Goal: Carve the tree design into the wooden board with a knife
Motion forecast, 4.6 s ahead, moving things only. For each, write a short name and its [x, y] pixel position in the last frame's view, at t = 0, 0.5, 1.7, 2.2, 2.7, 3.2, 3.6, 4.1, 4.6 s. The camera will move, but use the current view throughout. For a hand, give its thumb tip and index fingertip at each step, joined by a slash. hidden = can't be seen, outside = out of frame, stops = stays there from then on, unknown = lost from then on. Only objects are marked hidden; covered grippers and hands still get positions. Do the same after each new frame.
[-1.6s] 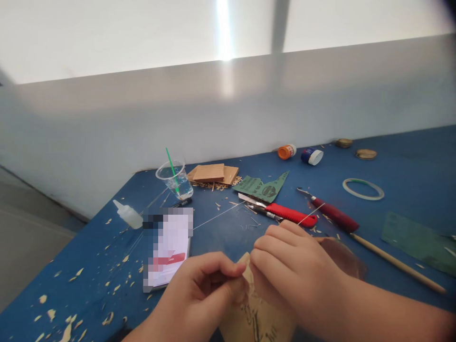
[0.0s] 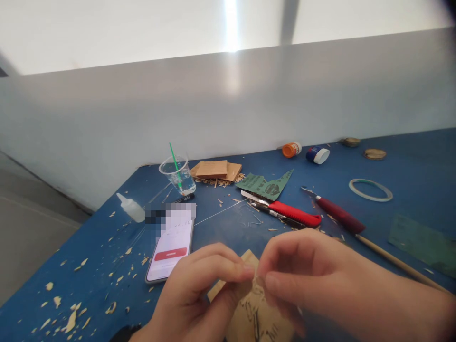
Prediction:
thin silver wire: [256, 276] [249, 268] [248, 272] [245, 272] [251, 268] [252, 273] [249, 261] [254, 263] [248, 269]
left hand: [247, 280]/[257, 286] [240, 274]/[248, 284] [237, 277]/[244, 276] [243, 273]/[245, 285] [247, 275]/[248, 270] [243, 283]/[250, 283] [247, 275]/[250, 261] [256, 274]/[253, 262] [237, 268]/[255, 275]
right hand: [253, 285]/[266, 291] [241, 268]/[253, 276] [238, 286]/[253, 277] [235, 291]/[247, 278] [243, 278]/[253, 269] [244, 263]/[257, 284] [242, 259]/[252, 270] [251, 264]/[257, 275] [262, 275]/[266, 285]

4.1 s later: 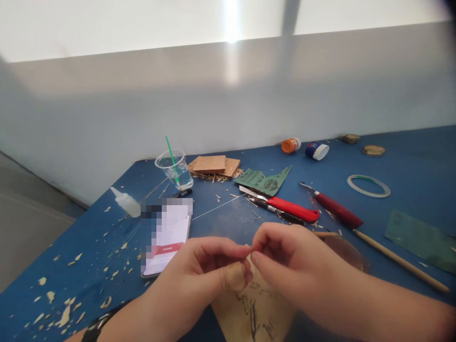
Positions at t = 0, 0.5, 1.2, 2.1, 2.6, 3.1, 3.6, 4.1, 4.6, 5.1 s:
thin silver wire: [250, 257] [245, 263] [241, 277] [250, 297] [250, 298] [249, 295] [245, 281] [242, 265] [244, 267] [332, 325]
left hand: [253, 268]/[250, 257] [233, 262]/[251, 269] [228, 281]/[241, 282] [229, 283]/[239, 290] [235, 287]/[245, 293] [232, 287]/[241, 287] [239, 283]/[242, 284] [246, 262]/[238, 267] [243, 261]/[242, 275] [232, 286]/[243, 289]
right hand: [247, 258]/[253, 269] [258, 269]/[262, 279] [263, 286]/[267, 295] [272, 305]/[270, 299] [271, 313]/[260, 304] [261, 315]/[255, 305] [253, 310]/[254, 306] [255, 272]/[249, 282] [247, 273]/[244, 274] [257, 295]/[251, 308]

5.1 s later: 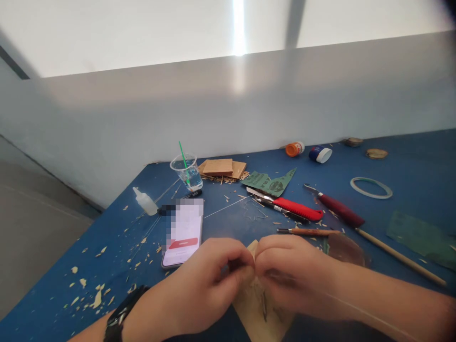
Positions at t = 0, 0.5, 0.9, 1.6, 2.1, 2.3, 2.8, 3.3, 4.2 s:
thin silver wire: [335, 302] [334, 273] [309, 316] [279, 287] [321, 271] [322, 277] [323, 294] [268, 273] [285, 274]
small wooden-handled carving chisel: [309, 232] [309, 232] [309, 232] [309, 232] [309, 232] [309, 232] [309, 232] [309, 232] [301, 214]
left hand: [246, 272]/[256, 275] [270, 271]/[260, 265] [269, 270]/[257, 269] [252, 269]/[255, 276] [259, 284]/[261, 286] [262, 284]/[265, 290] [250, 282]/[260, 287] [237, 263]/[250, 268] [244, 276]/[252, 271]
right hand: [268, 280]/[264, 289] [265, 266]/[267, 276] [266, 278]/[261, 283] [262, 275]/[257, 278] [273, 283]/[269, 287] [273, 282]/[274, 289] [272, 286]/[274, 292] [298, 208]/[299, 211] [299, 220]/[302, 224]

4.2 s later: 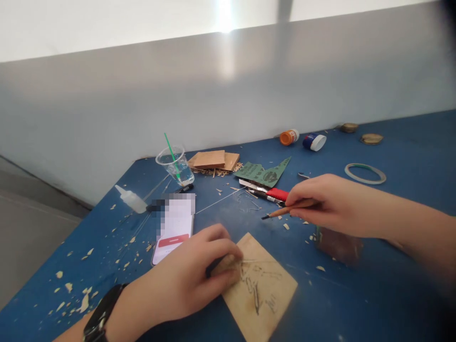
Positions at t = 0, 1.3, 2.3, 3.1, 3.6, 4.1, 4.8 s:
thin silver wire: [278, 268] [234, 233] [233, 237] hidden hidden [276, 222] [249, 227]
small wooden-handled carving chisel: [292, 208] [218, 215] [215, 218] [221, 232] [220, 226] [223, 219] [226, 211]
left hand: [236, 273]/[244, 267] [222, 237]/[231, 248] [226, 240]/[239, 248] [241, 186]/[244, 188] [235, 181]/[244, 187] [231, 192]/[248, 193] [218, 203]/[221, 223]
right hand: [292, 212]/[296, 215] [210, 180]/[230, 214] [208, 186]/[226, 219] [207, 190]/[213, 208] [204, 186]/[217, 207] [211, 185]/[213, 205] [219, 190]/[235, 209]

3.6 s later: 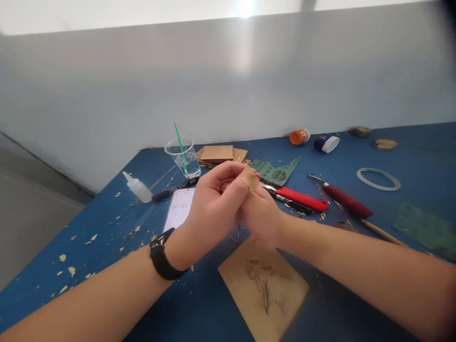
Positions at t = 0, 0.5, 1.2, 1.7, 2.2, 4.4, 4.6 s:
thin silver wire: hidden [295, 218] [259, 222] [244, 224] hidden hidden hidden
small wooden-handled carving chisel: [239, 217] [241, 211] [243, 204] [248, 200] hidden hidden hidden
left hand: [253, 173]/[261, 179] [245, 184]/[264, 187] [228, 195]/[230, 217] [229, 223]/[237, 222] [233, 221]/[231, 221] [237, 214]/[234, 221] [236, 213]/[231, 219]
right hand: [219, 176]/[231, 199] [224, 176]/[224, 197] [233, 181]/[250, 202] [240, 172]/[254, 194] [246, 223]/[261, 218] unknown

